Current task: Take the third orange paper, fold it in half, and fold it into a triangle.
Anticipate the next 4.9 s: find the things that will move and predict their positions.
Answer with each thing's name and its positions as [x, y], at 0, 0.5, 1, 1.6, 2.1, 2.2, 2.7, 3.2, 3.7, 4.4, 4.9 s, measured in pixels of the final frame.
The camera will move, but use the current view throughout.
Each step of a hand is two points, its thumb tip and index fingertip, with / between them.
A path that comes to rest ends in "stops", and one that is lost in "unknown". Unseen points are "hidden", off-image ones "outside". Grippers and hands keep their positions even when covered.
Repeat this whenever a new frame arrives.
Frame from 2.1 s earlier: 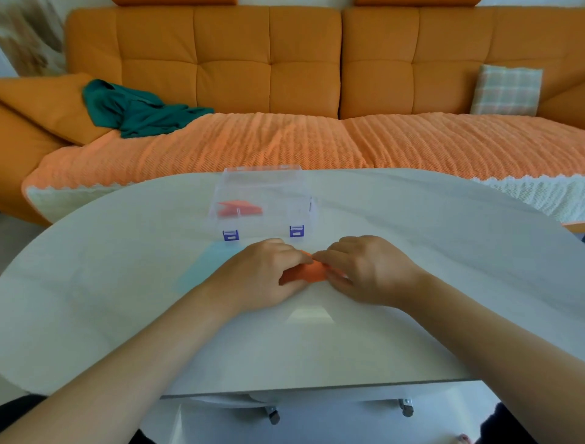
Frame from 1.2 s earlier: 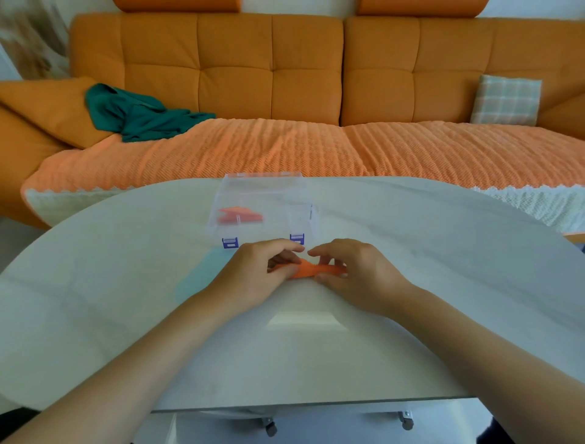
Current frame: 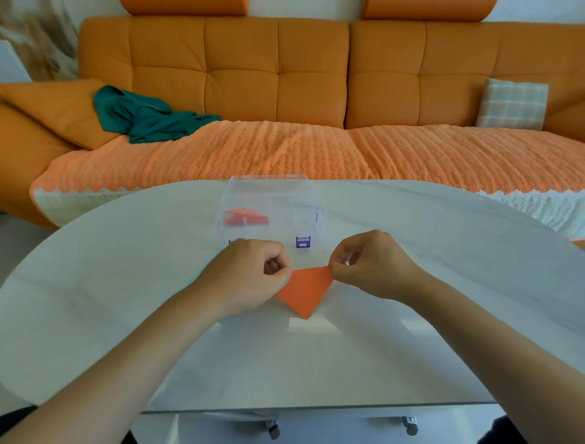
orange paper: [304, 287] [300, 286] [302, 289] [304, 297] [300, 259] [298, 257] [307, 267] [318, 273] [322, 290] [323, 298] [331, 291]
left hand: [284, 271]/[285, 278] [272, 267]/[274, 275] [285, 274]/[290, 278] [303, 280]/[309, 281] [292, 262]/[301, 260] [301, 266]/[303, 253] [300, 258]/[311, 261] [300, 262]/[306, 244] [305, 280]/[308, 278] [302, 293]/[323, 301] [322, 309]/[340, 296]
right hand: [334, 265]/[333, 270] [333, 255]/[327, 252] [316, 270]/[313, 275] [314, 275]/[308, 248] [310, 280]/[309, 267] [310, 272]/[311, 267] [316, 261]/[324, 261] [325, 261]/[323, 267] [327, 275]/[328, 283] [321, 284]/[321, 284] [325, 289]/[328, 278]

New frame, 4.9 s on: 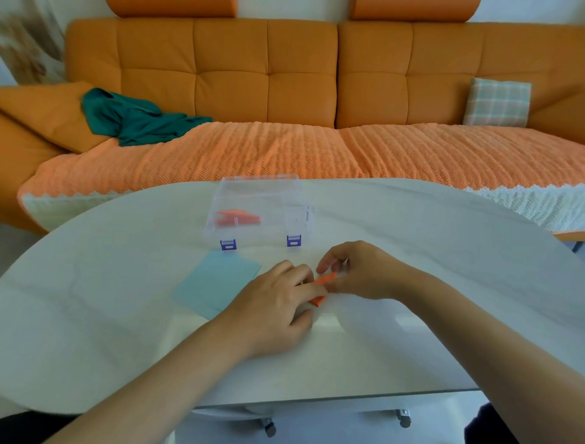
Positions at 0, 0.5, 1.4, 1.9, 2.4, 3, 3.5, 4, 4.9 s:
orange paper: [321, 287] [324, 287] [321, 289] [320, 291] [317, 285] [308, 276] [305, 275] [310, 292] [291, 293]
left hand: [312, 305]/[330, 292] [313, 310]/[326, 297] [317, 319]/[325, 307] [328, 313]/[319, 300] [323, 292]/[323, 281] [304, 271]/[306, 265] [292, 244]/[302, 259] [308, 270]/[308, 278] [302, 270]/[305, 277]
right hand: [315, 285]/[318, 275] [338, 270]/[329, 268] [326, 280]/[327, 269] [326, 280]/[326, 271] [345, 266]/[328, 273] [333, 265]/[324, 262] [320, 265]/[319, 271] [315, 270]/[315, 277] [310, 270]/[311, 278]

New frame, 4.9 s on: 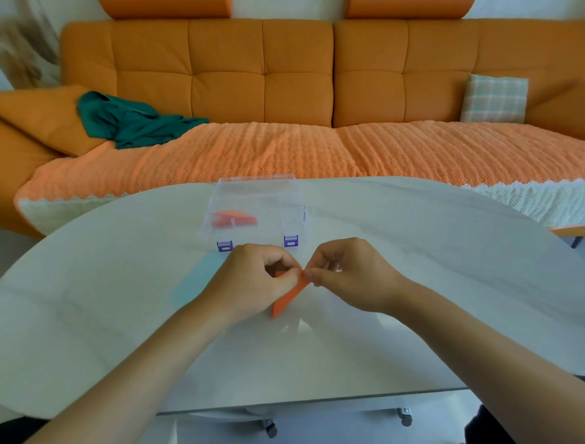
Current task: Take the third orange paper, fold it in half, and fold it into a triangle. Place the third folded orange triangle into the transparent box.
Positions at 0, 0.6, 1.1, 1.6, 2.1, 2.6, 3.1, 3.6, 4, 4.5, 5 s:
orange paper: [288, 294] [295, 266] [309, 283] [320, 266] [307, 256] [261, 191] [241, 209] [232, 217] stops
light blue square paper: [197, 279] [197, 279] [197, 279] [197, 279] [197, 279] [197, 279] [197, 279] [197, 279] [197, 279] [202, 288] [201, 293]
left hand: [299, 271]/[301, 278] [282, 249]/[289, 251] [301, 260]/[308, 267] [291, 272]/[295, 283] [290, 249]/[293, 252] [211, 213]/[210, 224] [217, 221]/[214, 203] [223, 220]/[220, 206] [199, 229]/[195, 220] [221, 306]/[213, 257] [219, 305]/[219, 266]
right hand: [306, 270]/[308, 278] [317, 258]/[321, 269] [311, 256]/[309, 263] [323, 243]/[319, 253] [306, 232]/[303, 241] [269, 188]/[269, 194] [245, 204]/[251, 208] [234, 207]/[227, 220] [236, 211]/[219, 219] [224, 279]/[240, 264] [225, 277]/[229, 277]

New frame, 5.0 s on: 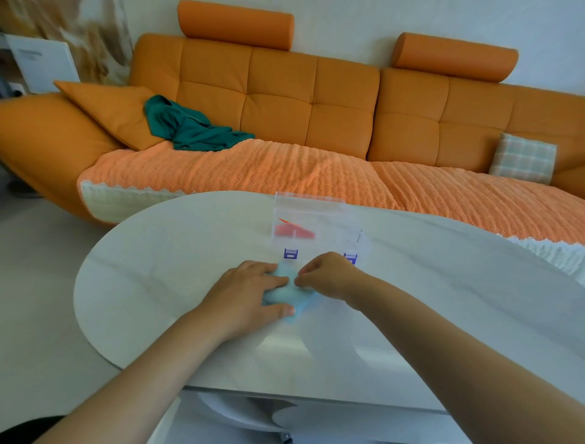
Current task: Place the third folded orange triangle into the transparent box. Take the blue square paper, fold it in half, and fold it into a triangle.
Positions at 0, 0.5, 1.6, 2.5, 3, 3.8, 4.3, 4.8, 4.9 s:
light blue square paper: [288, 291] [285, 288] [286, 285] [355, 273] [377, 278] [377, 289] stops
light blue square paper: hidden hidden [270, 315] [283, 295] stops
left hand: [294, 306]/[290, 271] [300, 309]/[276, 260] [266, 264]/[260, 239] [331, 260]/[338, 264] [357, 271]/[361, 275] [356, 280]/[371, 278] [359, 278]/[362, 256] [361, 278]/[361, 256] [360, 276]/[363, 261]
right hand: [296, 281]/[299, 283] [291, 300]/[304, 274] [304, 270]/[311, 271] [367, 297]/[368, 292] [377, 281]/[383, 287] [373, 278]/[376, 288] [377, 278]/[361, 274] [379, 276]/[371, 292] [381, 273]/[368, 282]

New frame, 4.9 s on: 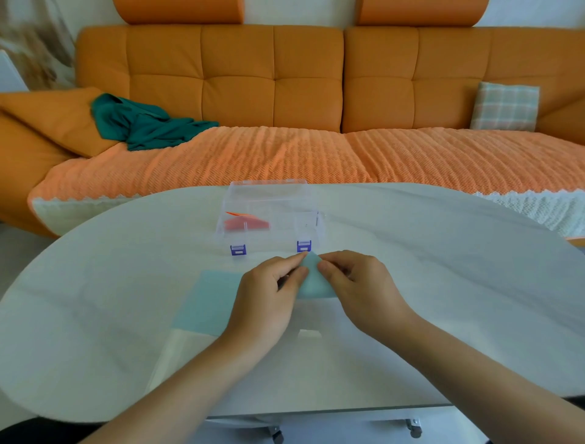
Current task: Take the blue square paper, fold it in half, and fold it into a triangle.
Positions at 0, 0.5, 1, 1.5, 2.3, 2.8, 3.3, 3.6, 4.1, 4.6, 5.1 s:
light blue square paper: [313, 280] [313, 283] [318, 289] [324, 300] [323, 306] [326, 304] [320, 304] [321, 303] [322, 294] stops
left hand: [303, 267]/[306, 249] [303, 267]/[310, 250] [308, 270]/[314, 254] [303, 281]/[311, 275] [310, 314]/[322, 303] [323, 346]/[326, 320] [331, 346]/[333, 317] [340, 352]/[343, 314] [338, 342]/[336, 309] [299, 316]/[289, 318] [281, 305]/[277, 309]
right hand: [325, 260]/[312, 271] [324, 262]/[310, 272] [321, 266]/[310, 271] [324, 279]/[325, 289] [325, 283]/[317, 290] [324, 285]/[320, 289] [322, 287]/[322, 291] [326, 293]/[318, 290] [352, 326]/[340, 323] [345, 305]/[348, 316] [357, 308]/[354, 316]

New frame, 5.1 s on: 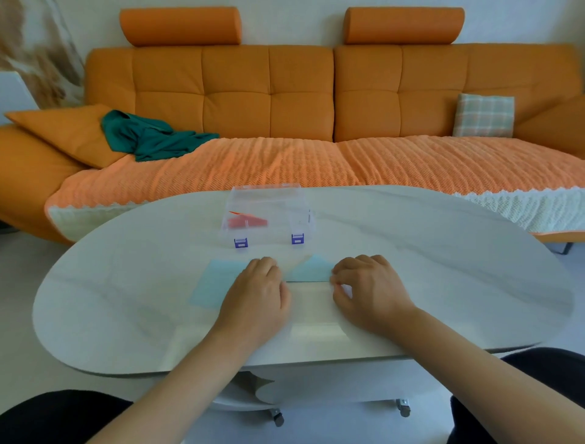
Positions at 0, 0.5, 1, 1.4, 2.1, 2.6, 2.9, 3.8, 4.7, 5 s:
light blue square paper: [311, 271] [315, 268] [320, 271] [316, 273] [312, 265] [303, 293] [302, 300] [311, 277] [295, 266] [300, 252]
left hand: [278, 282]/[275, 288] [321, 299]/[324, 270] [311, 281]/[316, 269] [310, 278]/[305, 271] [303, 258]/[306, 260] [309, 270]/[309, 279] [304, 276]/[301, 288] [283, 271]/[285, 281] [287, 254]/[291, 257] [294, 255]/[298, 257]
right hand: [342, 285]/[340, 294] [338, 281]/[330, 282] [347, 277]/[344, 266] [324, 281]/[319, 264] [320, 240]/[317, 241] [317, 267]/[316, 273] [320, 274]/[318, 280] [329, 254]/[327, 262] [340, 273]/[312, 252] [312, 265]/[314, 262]

